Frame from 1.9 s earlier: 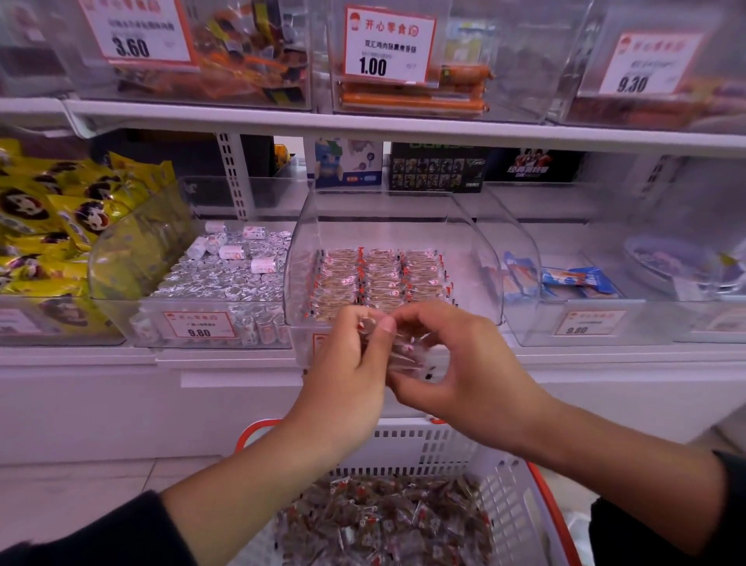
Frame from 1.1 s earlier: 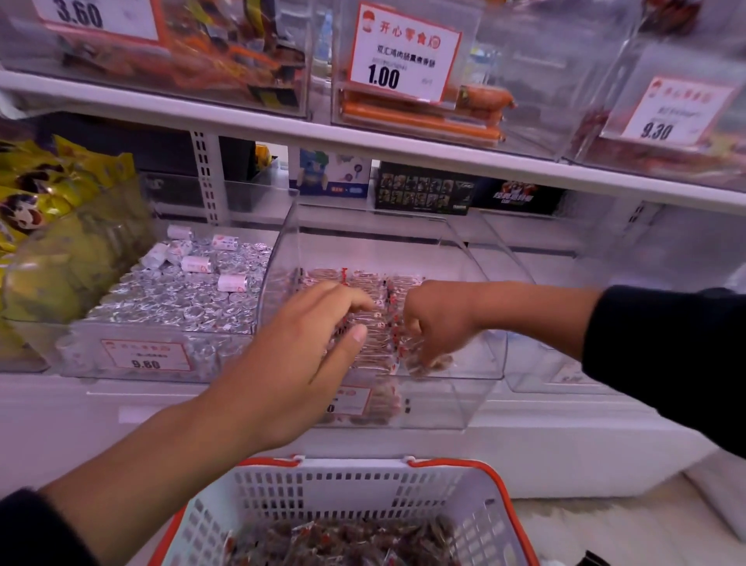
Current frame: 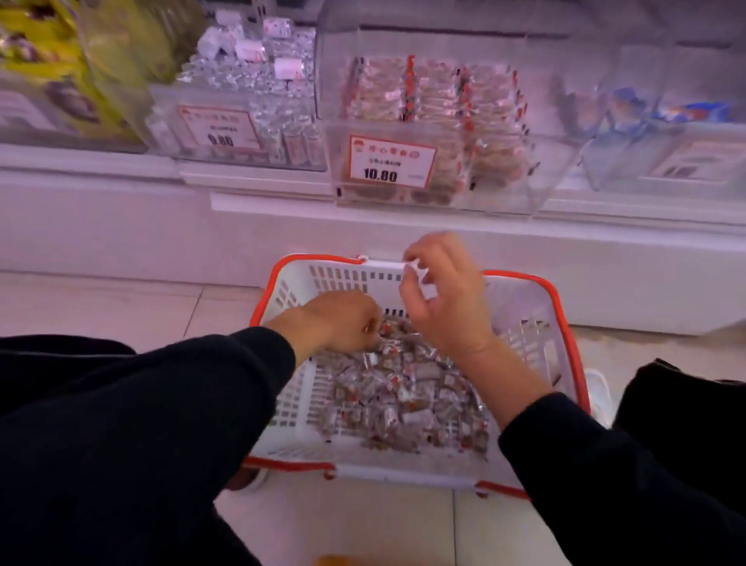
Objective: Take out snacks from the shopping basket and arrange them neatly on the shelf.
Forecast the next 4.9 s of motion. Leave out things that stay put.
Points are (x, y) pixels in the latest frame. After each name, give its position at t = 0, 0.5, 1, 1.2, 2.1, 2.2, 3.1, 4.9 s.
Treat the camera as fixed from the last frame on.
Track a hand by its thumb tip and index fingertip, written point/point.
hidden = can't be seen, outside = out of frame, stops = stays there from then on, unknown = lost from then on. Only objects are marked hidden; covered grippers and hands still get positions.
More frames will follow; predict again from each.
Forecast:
bunch of clear-wrapped brown snacks: hidden hidden (384, 412) (385, 406) (394, 399) (395, 396) (426, 189) (487, 169)
left hand: (378, 335)/(365, 338) (357, 426)/(336, 380) (361, 424)/(344, 386) (369, 429)/(351, 392) (398, 399)/(392, 394) (390, 399)/(392, 395) (425, 170)/(468, 188) (470, 137)/(479, 141)
right hand: (414, 265)/(407, 254) (395, 438)/(407, 420) (399, 421)/(407, 406) (402, 400)/(403, 400) (394, 389)/(391, 389) (394, 385)/(390, 387) (442, 198)/(431, 115) (490, 177)/(497, 152)

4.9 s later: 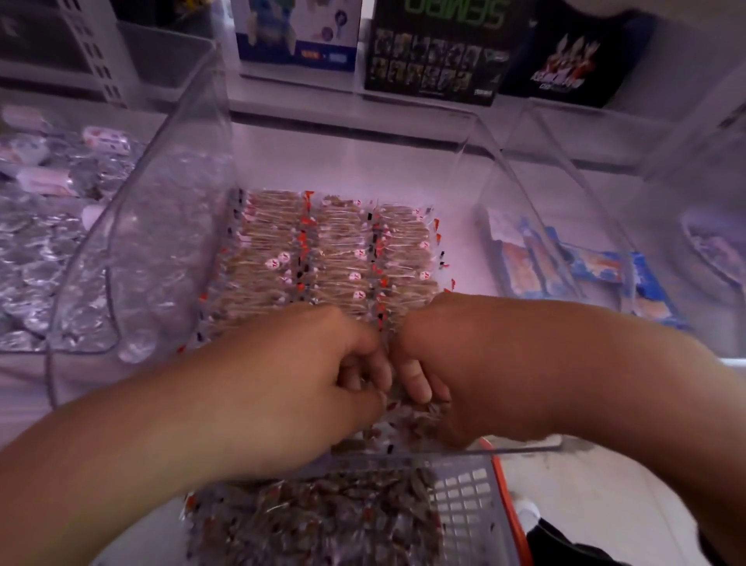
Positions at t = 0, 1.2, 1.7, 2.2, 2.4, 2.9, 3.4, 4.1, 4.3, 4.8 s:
bunch of clear-wrapped brown snacks: (410, 418) (414, 383) (408, 377) (441, 415) hidden hidden hidden hidden hidden hidden
left hand: (382, 404)/(397, 383) (423, 419)/(343, 369) (416, 405)/(340, 364) (386, 376)/(334, 385) outside outside outside outside outside outside
right hand: (415, 436)/(422, 385) (420, 406)/(419, 379) unknown

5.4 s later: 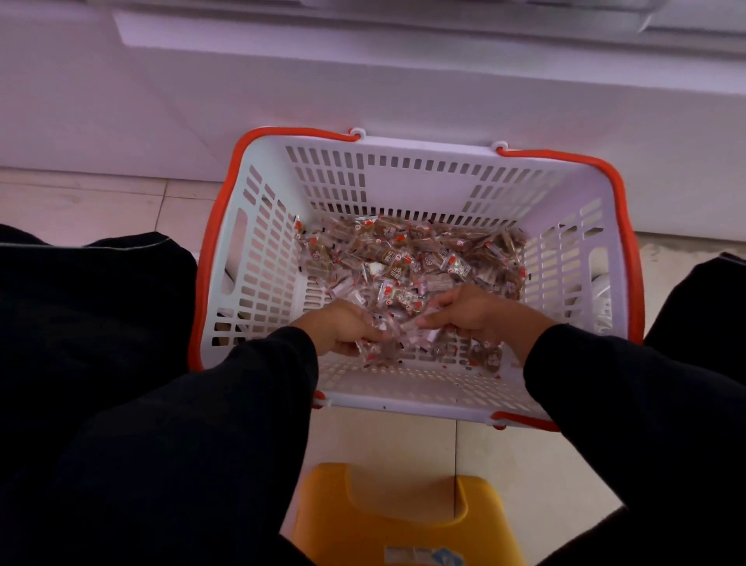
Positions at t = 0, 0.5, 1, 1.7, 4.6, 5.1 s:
bunch of clear-wrapped brown snacks: (396, 335) (449, 209) hidden hidden outside outside
left hand: (390, 336)/(371, 332) (443, 186)/(461, 188) outside unknown
right hand: (417, 325)/(423, 315) (469, 177)/(451, 176) unknown

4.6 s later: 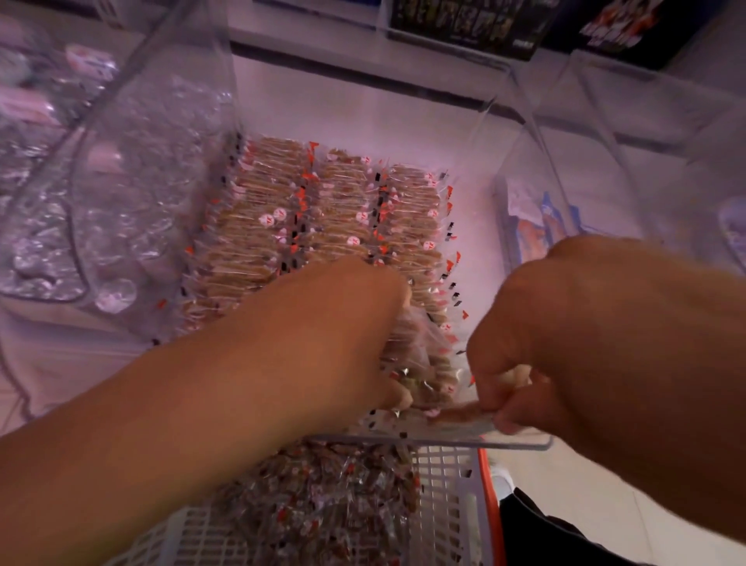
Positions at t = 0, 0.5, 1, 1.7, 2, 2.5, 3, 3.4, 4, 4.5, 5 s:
bunch of clear-wrapped brown snacks: (417, 348) (381, 327) (349, 298) (260, 118) (258, 118) (264, 131) stops
bunch of clear-wrapped brown snacks: hidden hidden hidden hidden hidden hidden hidden (309, 509) (303, 519) (296, 552) outside
left hand: (425, 397)/(399, 324) (391, 373)/(355, 338) (377, 368)/(371, 338) (69, 206)/(13, 202) (62, 202)/outside (151, 531)/(14, 534) outside (304, 500)/(285, 513) (276, 500)/(261, 518) (275, 537)/(274, 512) outside

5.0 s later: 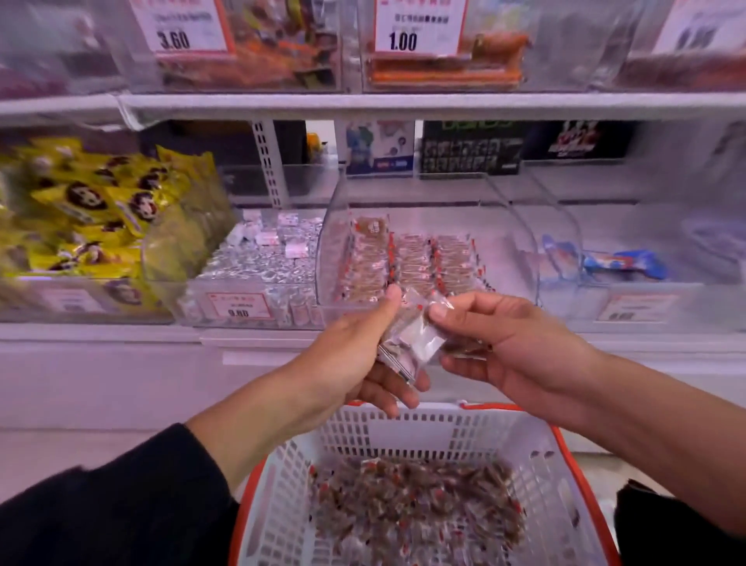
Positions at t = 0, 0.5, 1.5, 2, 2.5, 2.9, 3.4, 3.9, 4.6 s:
bunch of clear-wrapped brown snacks: (416, 334) (427, 312) (435, 303) (416, 306) (402, 290) (380, 223) (366, 231) stops
left hand: (408, 291)/(431, 339) (438, 327)/(425, 319) (417, 279)/(453, 308) (397, 267)/(409, 298) (391, 277)/(393, 289) (331, 204)/(319, 232) (328, 267)/(315, 278) (326, 264)/(314, 276) (328, 265)/(293, 278)
right hand: (435, 318)/(428, 319) (471, 254)/(501, 322) (433, 309)/(461, 229) (392, 325)/(401, 276) (386, 317)/(421, 232) (378, 235)/(384, 215) (363, 240)/(363, 218) (363, 244)/(380, 230) (372, 225)/(395, 194)

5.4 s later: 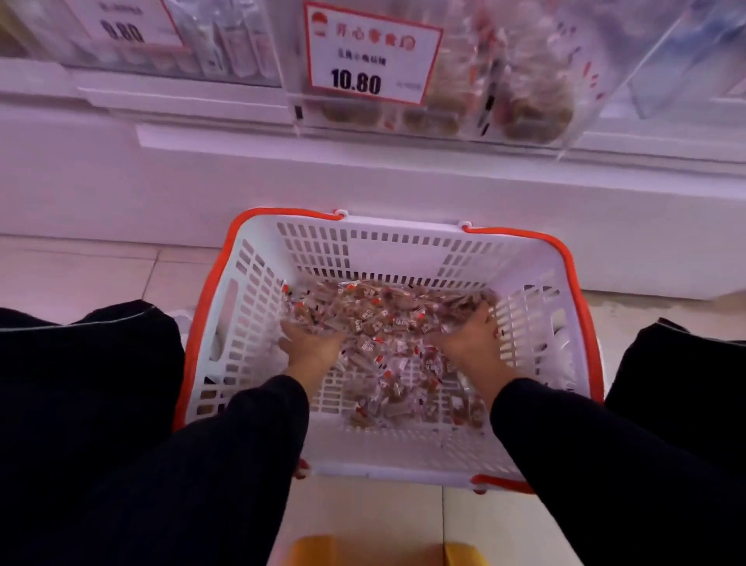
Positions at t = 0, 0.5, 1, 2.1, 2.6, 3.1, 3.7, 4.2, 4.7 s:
bunch of clear-wrapped brown snacks: hidden (434, 313) (394, 325) (435, 46) outside (432, 4) outside outside outside
left hand: (347, 330)/(283, 324) (329, 318)/(307, 313) (317, 344)/(323, 341) outside/(510, 8) outside outside outside outside outside
right hand: (425, 335)/(486, 297) (417, 314)/(441, 318) (387, 335)/(394, 319) outside outside outside outside outside outside

